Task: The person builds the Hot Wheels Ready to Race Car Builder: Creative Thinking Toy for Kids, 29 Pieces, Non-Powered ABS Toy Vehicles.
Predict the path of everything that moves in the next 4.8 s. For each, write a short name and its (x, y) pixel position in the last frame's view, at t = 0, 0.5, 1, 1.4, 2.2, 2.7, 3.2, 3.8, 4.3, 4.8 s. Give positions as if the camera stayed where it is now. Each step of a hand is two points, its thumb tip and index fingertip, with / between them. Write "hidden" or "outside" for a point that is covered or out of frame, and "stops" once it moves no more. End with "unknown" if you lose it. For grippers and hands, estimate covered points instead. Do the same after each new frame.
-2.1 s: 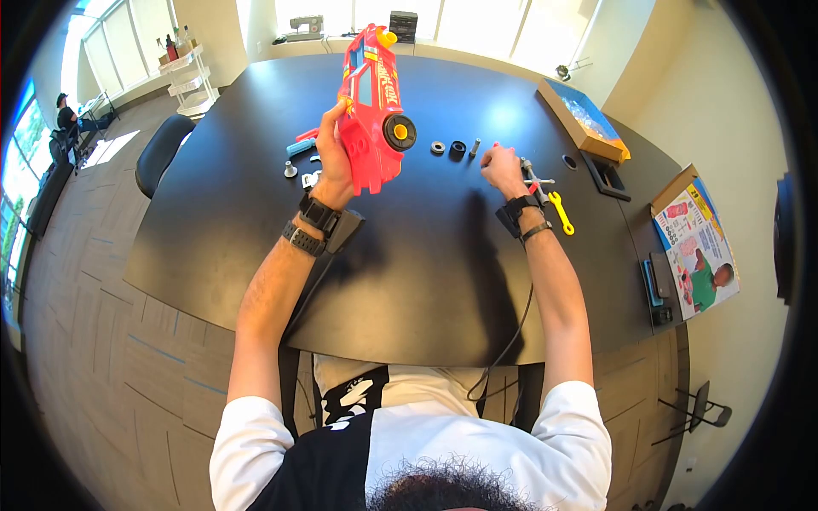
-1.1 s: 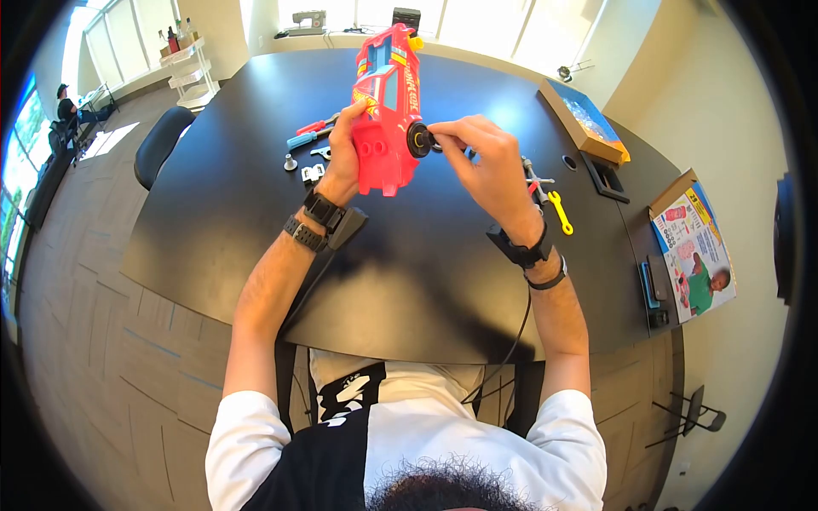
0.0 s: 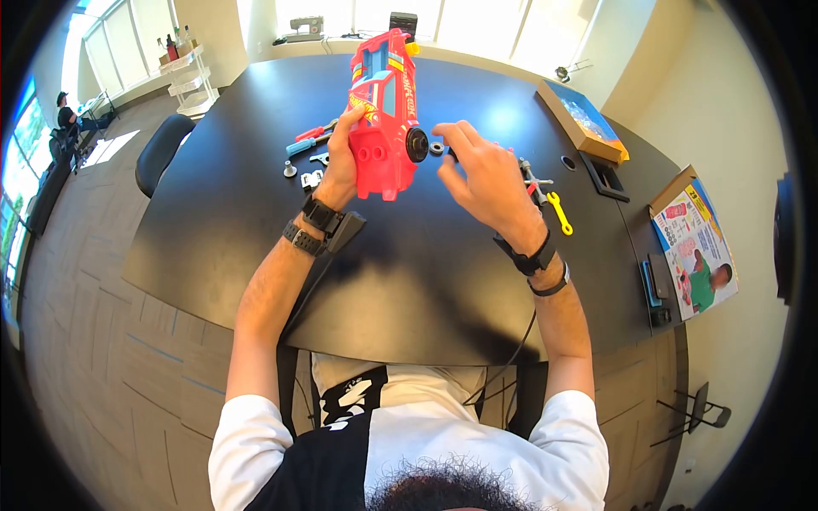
red toy car body with yellow underside: (383, 116) (391, 119) (381, 116) (382, 124) (399, 134) (390, 130) (387, 132) (400, 138) stops
black bolt: (421, 144) (427, 153) (417, 142) (413, 150) (429, 172) (418, 162) (413, 163) (417, 181) stops
black toy wheel: (454, 153) (454, 153) (454, 153) (455, 158) (435, 77) (421, 67) (419, 70) (434, 73) stops
gray wheel hub ring: (437, 148) (437, 148) (437, 148) (437, 148) (437, 148) (437, 148) (439, 108) (443, 73) stops
left hand: (358, 101)/(387, 101) (368, 111)/(383, 100) (354, 102)/(384, 101) (354, 100)/(388, 103) (383, 108)/(406, 111) (370, 104)/(398, 112) (367, 105)/(396, 110) (375, 112)/(404, 114) stops
right hand: (447, 154)/(443, 136) (425, 155)/(437, 151) (461, 111)/(463, 118) (454, 162)/(459, 154) (440, 69)/(443, 68) (437, 138)/(437, 137) (435, 118)/(440, 104) (434, 84)/(445, 61) stops

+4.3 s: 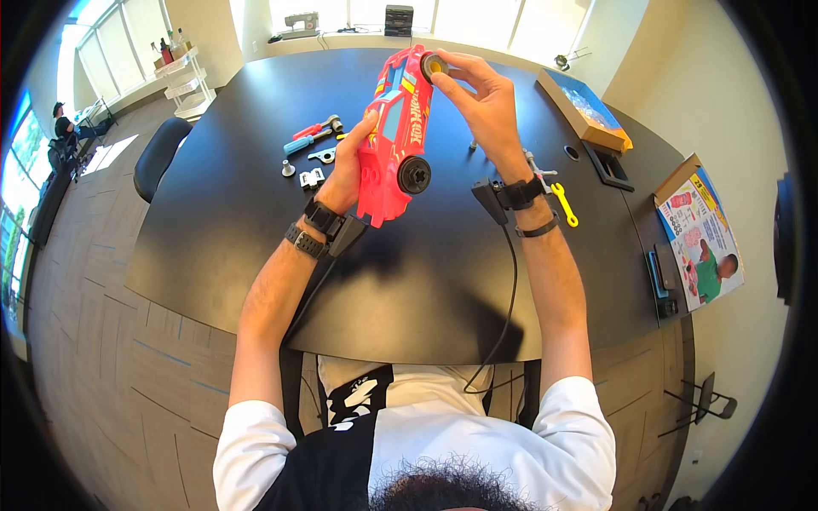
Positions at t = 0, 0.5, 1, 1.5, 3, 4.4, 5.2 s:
black bolt: (418, 175) (419, 177) (421, 180) (416, 162) (428, 168) (436, 178) (437, 169)
black toy wheel: (429, 68) (430, 68) (434, 71) (418, 61) (429, 72) (444, 87) (440, 81)
gray wheel hub ring: (436, 68) (435, 68) (438, 70) (421, 61) (433, 71) hidden hidden
gray bolt: (473, 144) (473, 144) (473, 144) (473, 144) (439, 68) (451, 86) (446, 79)
left hand: (370, 107)/(402, 109) (372, 110)/(402, 113) (375, 113)/(403, 116) (366, 103)/(398, 106) (380, 107)/(410, 115) (400, 119)/(405, 111) (399, 114)/(395, 109)
right hand: (434, 77)/(436, 51) (432, 76)/(438, 56) (430, 68)/(447, 68) (473, 78)/(472, 85) (444, 68)/(449, 59) (453, 81)/(459, 88) (454, 94)/(440, 135)

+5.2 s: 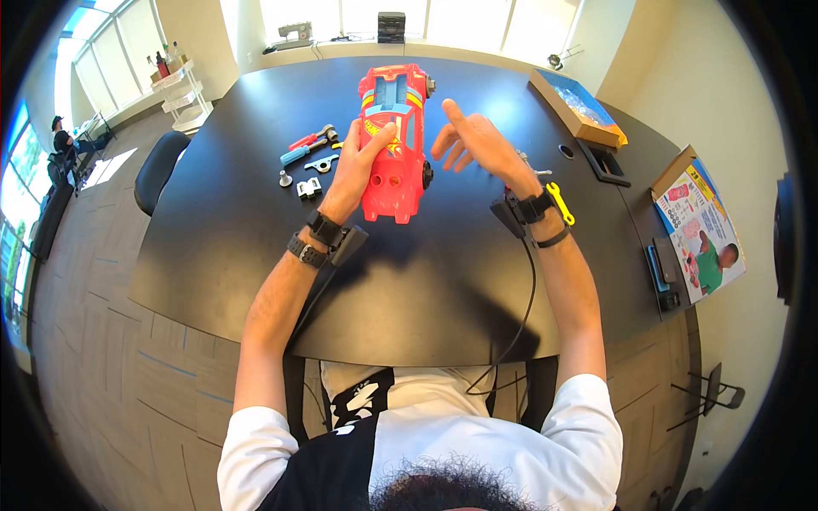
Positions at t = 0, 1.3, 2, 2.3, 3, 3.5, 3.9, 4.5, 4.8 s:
red toy car body with yellow underside: (394, 142) (419, 150) (413, 148) stops
chrome engine piece with two holes: hidden (529, 204) (432, 182) (420, 178) (415, 177) stops
red screw: hidden (515, 179) (515, 179) (505, 178) (476, 173) (438, 169) (411, 185) (412, 185) hidden
left hand: (390, 122)/(386, 117) (395, 128)/(406, 124) (392, 126)/(403, 120) (385, 124)/(401, 119) stops
right hand: (443, 100)/(432, 141) (519, 192)/(537, 195) (417, 192)/(448, 178) (463, 153)/(480, 167) (507, 192)/(505, 192) (440, 171)/(437, 156) (417, 190)/(418, 176) stops

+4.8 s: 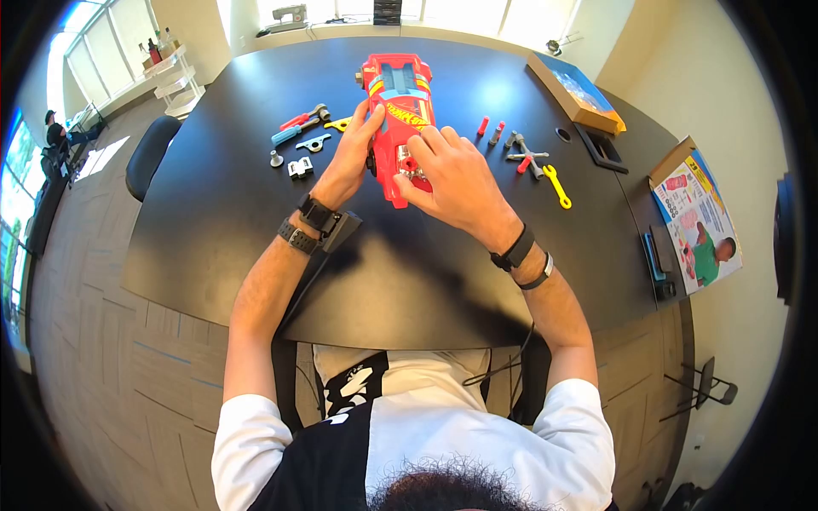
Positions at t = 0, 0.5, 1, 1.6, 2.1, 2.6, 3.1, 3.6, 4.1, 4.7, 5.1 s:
chrome engine piece with two holes: (409, 161) (409, 164) (408, 161) (406, 159) (409, 158) (392, 153) (396, 155) stops
red screw: hidden hidden hidden hidden (402, 162) (384, 155) (387, 157) stops
red screw: (523, 165) (523, 165) (523, 165) (523, 165) (523, 165) (523, 166) (499, 139) (409, 157) stops
left hand: (379, 102)/(388, 96) (384, 105)/(388, 95) (383, 105)/(389, 96) (380, 103)/(384, 94) (374, 99)/(383, 91) (361, 97)/(377, 99) (366, 97)/(378, 95) (371, 95)/(375, 90) (370, 94)/(369, 86) stops
right hand: (405, 168)/(417, 155) (405, 168)/(423, 161) (408, 171)/(423, 163) (412, 171)/(422, 162) (418, 169)/(436, 166) (527, 157)/(524, 150) (483, 136)/(483, 129) (418, 166)/(417, 146) (412, 182)/(435, 157) (398, 172)/(429, 147) (412, 183)/(436, 164)

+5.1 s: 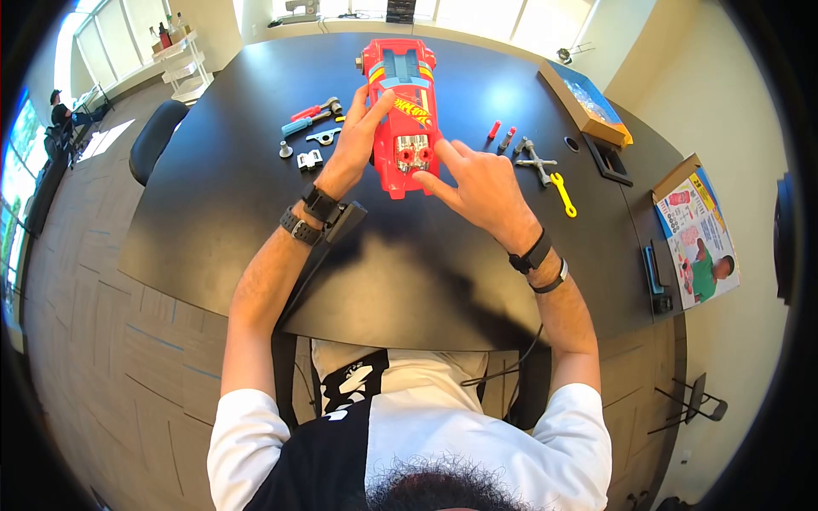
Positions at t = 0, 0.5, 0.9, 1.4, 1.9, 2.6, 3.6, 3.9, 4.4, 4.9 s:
red toy car body with yellow underside: (403, 116) (408, 119) (408, 120) (410, 122) (408, 117) (439, 128) (434, 154) (437, 154) (435, 152) (431, 149)
chrome engine piece with two holes: (412, 153) (410, 159) (414, 158) (413, 161) (415, 156) (442, 161) (437, 191) (441, 192) (441, 193) (433, 195)
red screw: (404, 157) (405, 162) (407, 162) (408, 165) (406, 159) (433, 160) (429, 195) (433, 197) (431, 197) (423, 200)
red screw: (422, 156) (422, 161) (426, 162) (425, 160) (425, 158) (454, 163) (451, 194) (454, 196) (454, 197) (445, 201)
chrome slotted roof piece: (309, 160) (309, 160) (309, 160) (309, 160) (309, 160) (309, 160) (439, 105) (435, 104) (436, 98) (435, 96)
left hand: (389, 88)/(385, 78) (394, 92)/(389, 81) (395, 94)/(393, 83) (397, 95)/(396, 83) (391, 91)/(393, 81) (335, 141)/(326, 123) (441, 120)/(440, 90) (437, 119)/(432, 89) (426, 93)/(405, 81) (438, 101)/(436, 91)
right hand: (424, 181)/(449, 164) (422, 167)/(435, 149) (432, 171)/(444, 156) (424, 170)/(435, 156) (427, 152)/(449, 137) (473, 128)/(447, 128) (463, 152)/(443, 154) (465, 156)/(445, 156) (465, 155)/(446, 154) (461, 157)/(440, 150)

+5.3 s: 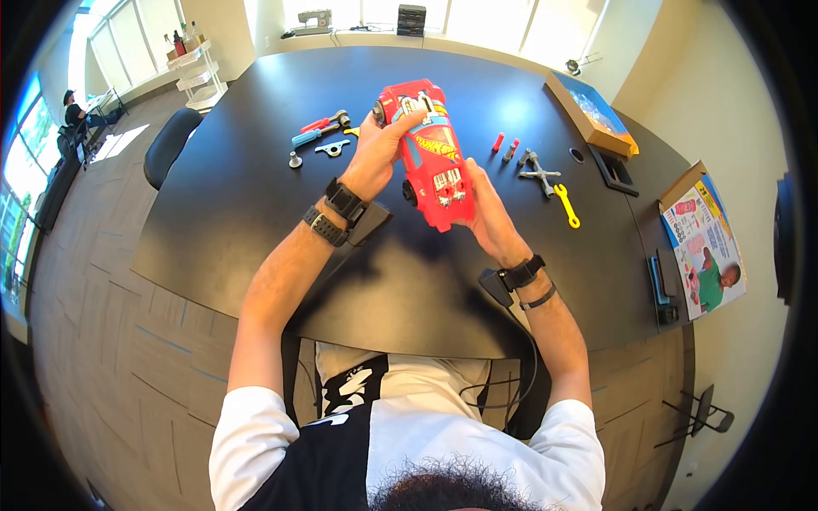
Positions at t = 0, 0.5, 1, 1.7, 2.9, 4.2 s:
red toy car body with yellow underside: (428, 153) (426, 144) (461, 153) (456, 156) (442, 165) (448, 171)
black toy wheel: hidden hidden (421, 97) (484, 104) (467, 110) (476, 118)
gray bolt: hidden hidden hidden (494, 105) (477, 109) (486, 118)
silver bumper piece with ring: (332, 148) (332, 148) (332, 148) (336, 145) (440, 97) (450, 105)
left hand: (425, 109)/(419, 101) (419, 102)/(413, 95) (434, 129)/(428, 120) (346, 145)/(336, 136) (441, 106)/(439, 90) (298, 148)/(287, 142)
right hand: (468, 159)/(451, 162) (420, 199)/(465, 131) (498, 161)/(458, 145) (469, 170)/(459, 158) (454, 183)/(445, 165) (461, 187)/(451, 170)

